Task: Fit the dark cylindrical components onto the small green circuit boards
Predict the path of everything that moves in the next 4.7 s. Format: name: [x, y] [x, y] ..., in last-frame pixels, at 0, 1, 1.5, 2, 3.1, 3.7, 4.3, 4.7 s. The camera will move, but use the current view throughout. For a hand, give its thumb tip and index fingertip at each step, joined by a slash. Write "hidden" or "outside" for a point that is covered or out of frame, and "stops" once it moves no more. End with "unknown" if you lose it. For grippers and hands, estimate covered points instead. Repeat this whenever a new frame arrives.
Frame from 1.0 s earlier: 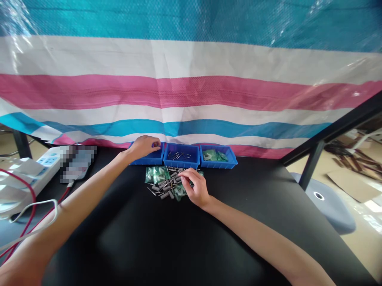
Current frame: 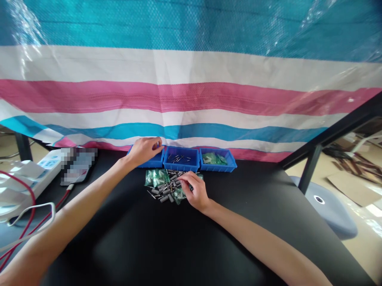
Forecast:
left hand: [163, 148]/[160, 147] [170, 172]/[169, 173] [171, 179]/[172, 181] [174, 180]/[171, 182] [169, 177]/[169, 174] [170, 179]/[169, 175] stops

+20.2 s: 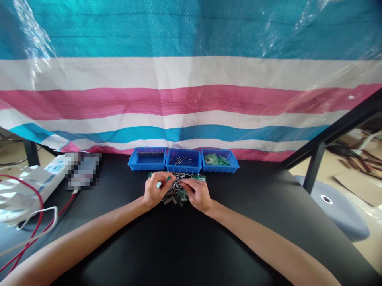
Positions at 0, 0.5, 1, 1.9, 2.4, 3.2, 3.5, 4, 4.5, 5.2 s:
left hand: [172, 180]/[167, 179] [169, 181]/[166, 178] [171, 180]/[167, 178] [172, 181]/[167, 180] [172, 182]/[168, 180] [164, 184]/[167, 187] [163, 183]/[167, 186] [166, 182]/[168, 181] [170, 181]/[165, 178] [172, 181]/[166, 179]

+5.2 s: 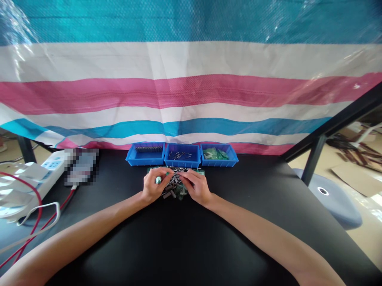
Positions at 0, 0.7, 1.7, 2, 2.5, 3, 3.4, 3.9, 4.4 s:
left hand: [171, 176]/[165, 174] [171, 175]/[165, 174] [174, 177]/[175, 175] [170, 177]/[169, 177] [170, 174]/[176, 172] [170, 175]/[175, 171] [169, 173]/[176, 166] [171, 175]/[176, 173] [174, 177]/[172, 173]

